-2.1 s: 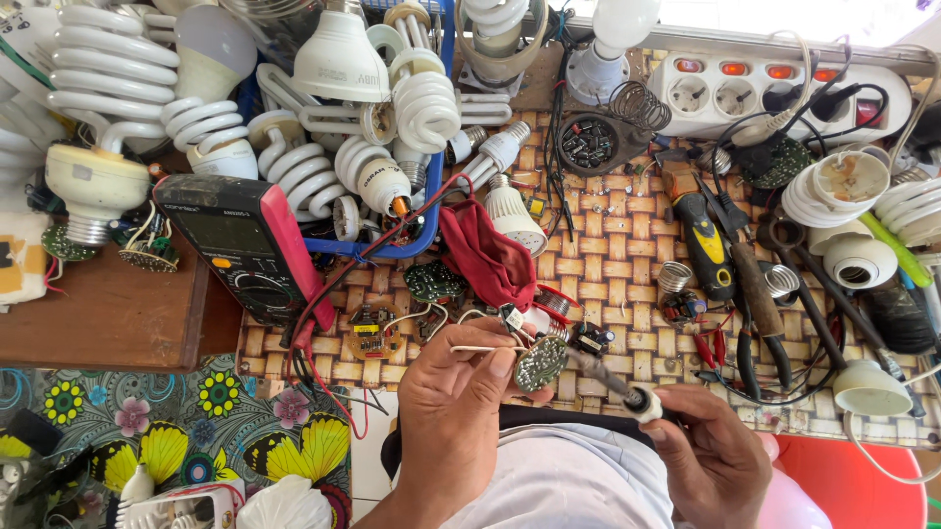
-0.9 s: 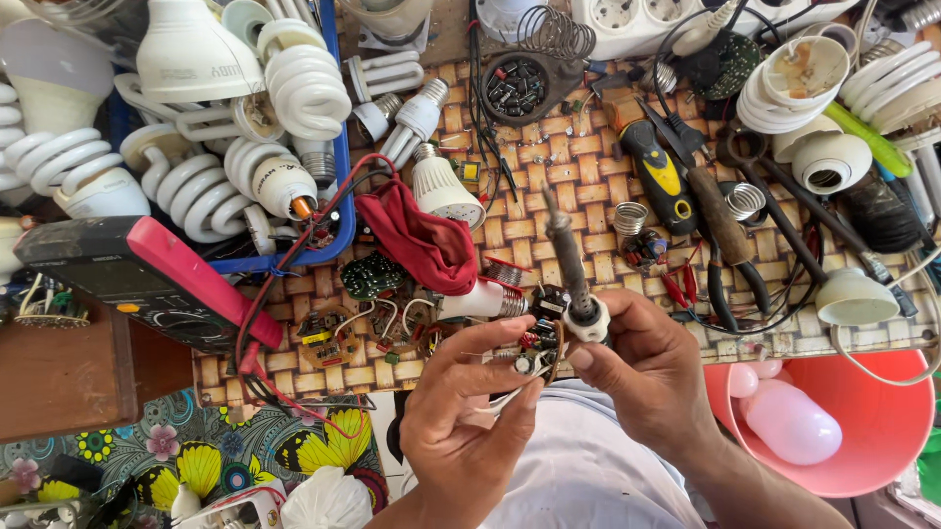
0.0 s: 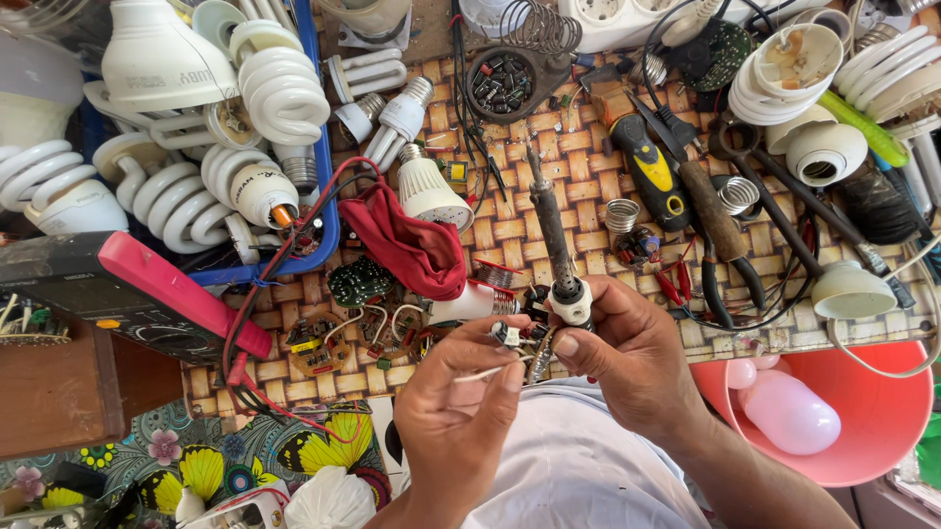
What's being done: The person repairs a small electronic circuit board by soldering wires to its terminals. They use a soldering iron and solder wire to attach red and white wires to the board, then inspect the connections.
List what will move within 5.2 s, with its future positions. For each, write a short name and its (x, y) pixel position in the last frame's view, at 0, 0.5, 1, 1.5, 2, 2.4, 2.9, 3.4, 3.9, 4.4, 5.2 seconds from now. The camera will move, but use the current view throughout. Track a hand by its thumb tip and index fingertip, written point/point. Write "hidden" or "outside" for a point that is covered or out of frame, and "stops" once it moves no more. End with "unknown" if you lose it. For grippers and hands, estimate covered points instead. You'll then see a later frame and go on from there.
soldering iron: (570, 300) (606, 355) (599, 362) (597, 360) (597, 359) (596, 356) (611, 302) (563, 222) stops
round green circuit board with white connector: (535, 350) (475, 333) (469, 326) (470, 326) (466, 323) (466, 318) (447, 318) (359, 324) (319, 301) (300, 306) (300, 306)
short white wire: (478, 375) (407, 337) (395, 337) (393, 341) (392, 328) (396, 323) (381, 326) (284, 361) (298, 353) (371, 378) (546, 408)
left hand: (516, 371)/(514, 365) (436, 342)/(432, 332) (425, 336)/(418, 332) (434, 336)/(422, 333) (426, 326)/(422, 322) (424, 315)/(421, 314) (407, 320)/(399, 317) (314, 347)/(302, 344) (305, 327)/(297, 328) (394, 371)/(385, 367) (557, 413)/(555, 408)
right hand: (560, 341)/(560, 311) (608, 384)/(618, 339) (597, 387)/(610, 348) (591, 390)/(612, 344) (592, 386)/(618, 349) (590, 384)/(613, 347) (614, 329)/(632, 305) (558, 241)/(578, 207) (563, 276)/(581, 252) (559, 321)/(559, 303) (582, 402)/(571, 408)

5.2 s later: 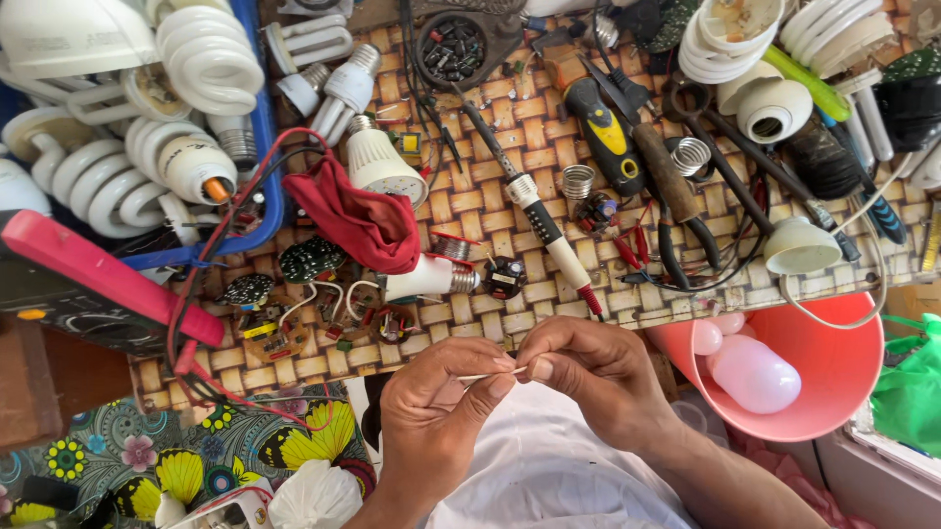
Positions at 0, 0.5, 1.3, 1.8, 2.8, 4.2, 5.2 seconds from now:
round circuit board with blue capacitor: (504, 276) (504, 276) (504, 276) (509, 270) (544, 320) (515, 321) (522, 330)
short white wire: (497, 375) (540, 356) (587, 314) (609, 310) (580, 329) (592, 333) (595, 330)
left hand: (508, 379)/(505, 374) (515, 364)/(518, 361) (504, 313)/(510, 296) (522, 283)/(521, 267) (553, 363)/(514, 282) (517, 354)/(501, 289) (514, 358)/(514, 299)
right hand: (533, 366)/(524, 373) (571, 351)/(562, 355) (600, 316)/(593, 299) (609, 315)/(606, 302) (581, 325)/(560, 312) (616, 334)/(622, 322) (615, 337)/(624, 326)

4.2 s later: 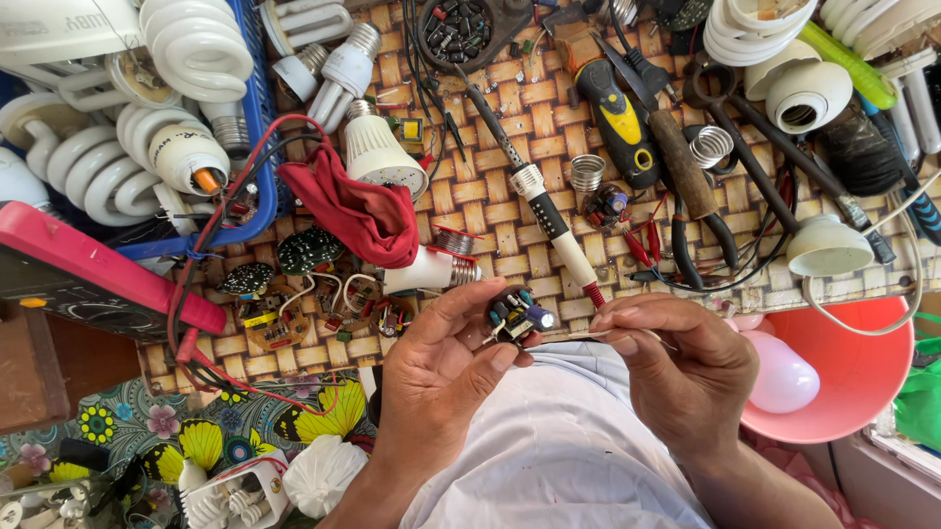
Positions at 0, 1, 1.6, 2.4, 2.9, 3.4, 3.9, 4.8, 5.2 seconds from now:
round circuit board with blue capacitor: (515, 316) (518, 326) (527, 331) (533, 341) (534, 341) (532, 343) (528, 345) (523, 345) (521, 355)
short white wire: (591, 335) (594, 332) (580, 333) (568, 337) (570, 335) (566, 336) (559, 332) (560, 343) (554, 346)
left hand: (510, 355)/(497, 286) (509, 358)/(511, 296) (511, 355)/(525, 305) (523, 371)/(535, 318) (527, 373)/(533, 319) (525, 373)/(530, 320) (524, 374)/(527, 332) (532, 384)/(518, 337) (546, 392)/(517, 328)
right hand: (616, 337)/(624, 324) (615, 340)/(625, 329) (608, 352)/(617, 342) (588, 358)/(600, 355) (590, 360)/(601, 356) (583, 360)/(593, 355) (577, 345)/(576, 332) (565, 352)/(567, 341) (568, 348)/(562, 337)

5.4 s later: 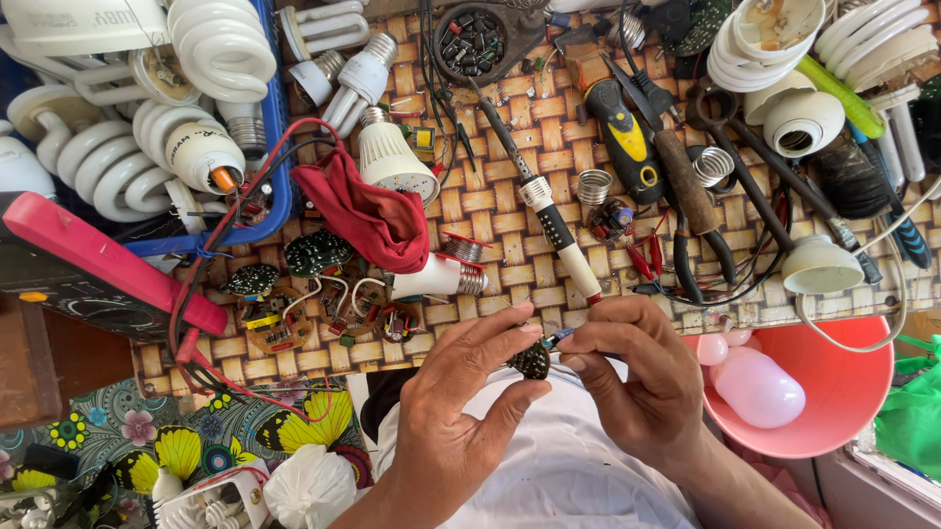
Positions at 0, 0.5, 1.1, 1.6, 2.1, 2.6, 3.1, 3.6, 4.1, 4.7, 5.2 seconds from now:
round circuit board with blue capacitor: (531, 359) (528, 345) (531, 338) (526, 299) (517, 264) stops
short white wire: (562, 350) (554, 347) (557, 335) (585, 298) (593, 303) (587, 328) (544, 296) hidden hidden hidden hidden
knife with brown wooden handle: (666, 147) (666, 147) (666, 147) (666, 147) (666, 147) (666, 147) (666, 122) (653, 280) (568, 332) (570, 344) (586, 339)
left hand: (545, 386)/(536, 331) (527, 374)/(537, 323) (526, 362)/(539, 312) (540, 317)/(530, 278) (544, 313)/(533, 273) (552, 332)/(544, 313) (534, 315)/(530, 304) (541, 313)/(540, 300) (547, 335)/(551, 322) (522, 338)/(516, 322) (514, 336)/(512, 332)
right hand: (576, 356)/(568, 343) (556, 350)/(560, 339) (561, 337)/(562, 332) (604, 309)/(594, 292) (614, 313)/(600, 283) (601, 358)/(600, 313) (675, 148)/(689, 107) (669, 320)/(643, 258) (590, 351)/(579, 313) (592, 359)/(583, 317) (593, 349)/(585, 312)

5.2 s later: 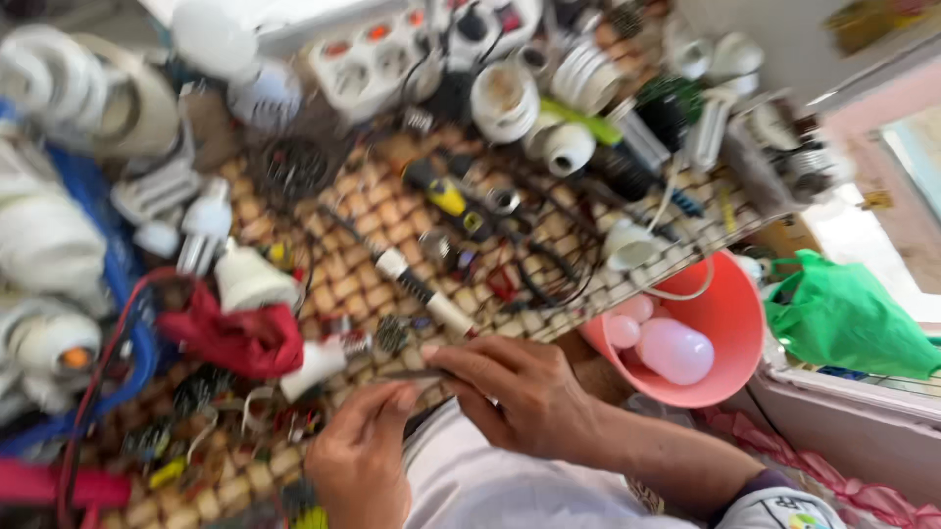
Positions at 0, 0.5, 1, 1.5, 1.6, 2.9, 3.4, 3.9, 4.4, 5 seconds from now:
knife with brown wooden handle: (444, 373) (431, 395) (436, 385) (425, 393) (463, 329) (437, 388) (433, 390) (475, 337) (540, 189) (530, 211)
left hand: (410, 392)/(408, 388) (419, 405)/(419, 390) (416, 399)/(414, 386) (415, 401)/(416, 385) (427, 407)/(426, 394) (415, 396)/(417, 379) (418, 399)/(417, 379) (419, 405)/(422, 384) (394, 400)/(385, 390) (413, 385)/(409, 382)
right hand: (451, 380)/(429, 353) (445, 397)/(420, 371) (447, 390)/(424, 362) (444, 395)/(418, 370) (454, 351)/(432, 329) (450, 392)/(428, 366) (450, 396)/(428, 371) (475, 346)/(460, 318) (544, 210)/(550, 173) (431, 384)/(434, 377)

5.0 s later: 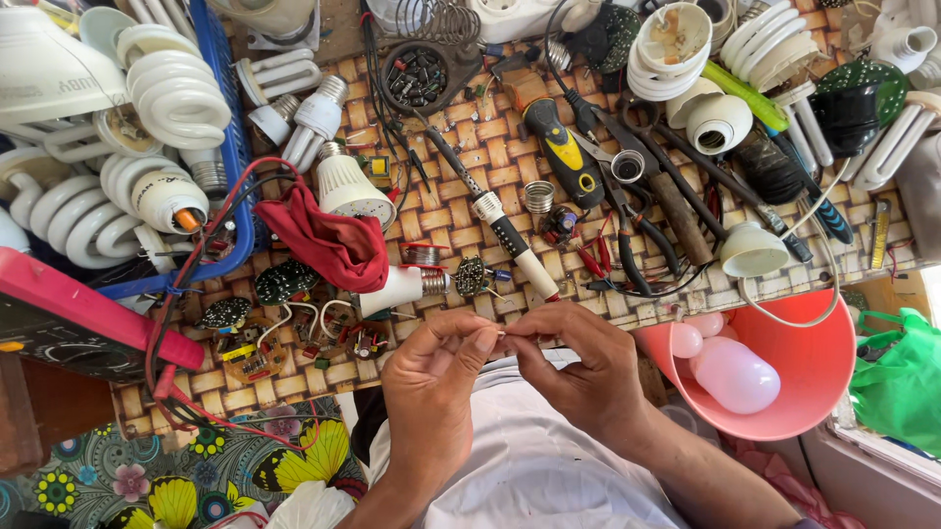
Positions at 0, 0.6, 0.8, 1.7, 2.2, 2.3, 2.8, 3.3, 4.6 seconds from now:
round circuit board with blue capacitor: (472, 276) (475, 275) (491, 280) (491, 333) (492, 344) (493, 341) (483, 335) (494, 349) (486, 363)
short white wire: (501, 335) (542, 302) (541, 302) (526, 336) (513, 345) (513, 344) stops
left hand: (490, 334)/(485, 331) (483, 282)/(479, 268) (480, 294)/(477, 276) (465, 335)/(471, 319) (475, 351)/(475, 336) (475, 352)/(475, 335) (487, 365)/(475, 345) (480, 366)/(475, 344) (462, 349)/(478, 346)
right hand: (508, 339)/(513, 332) (561, 313)/(563, 304) (559, 316)/(561, 304) (549, 355)/(555, 346) (532, 360)/(536, 351) (532, 359)/(537, 353) (525, 361)/(529, 348) (520, 359)/(524, 343) (515, 347)/(527, 351)

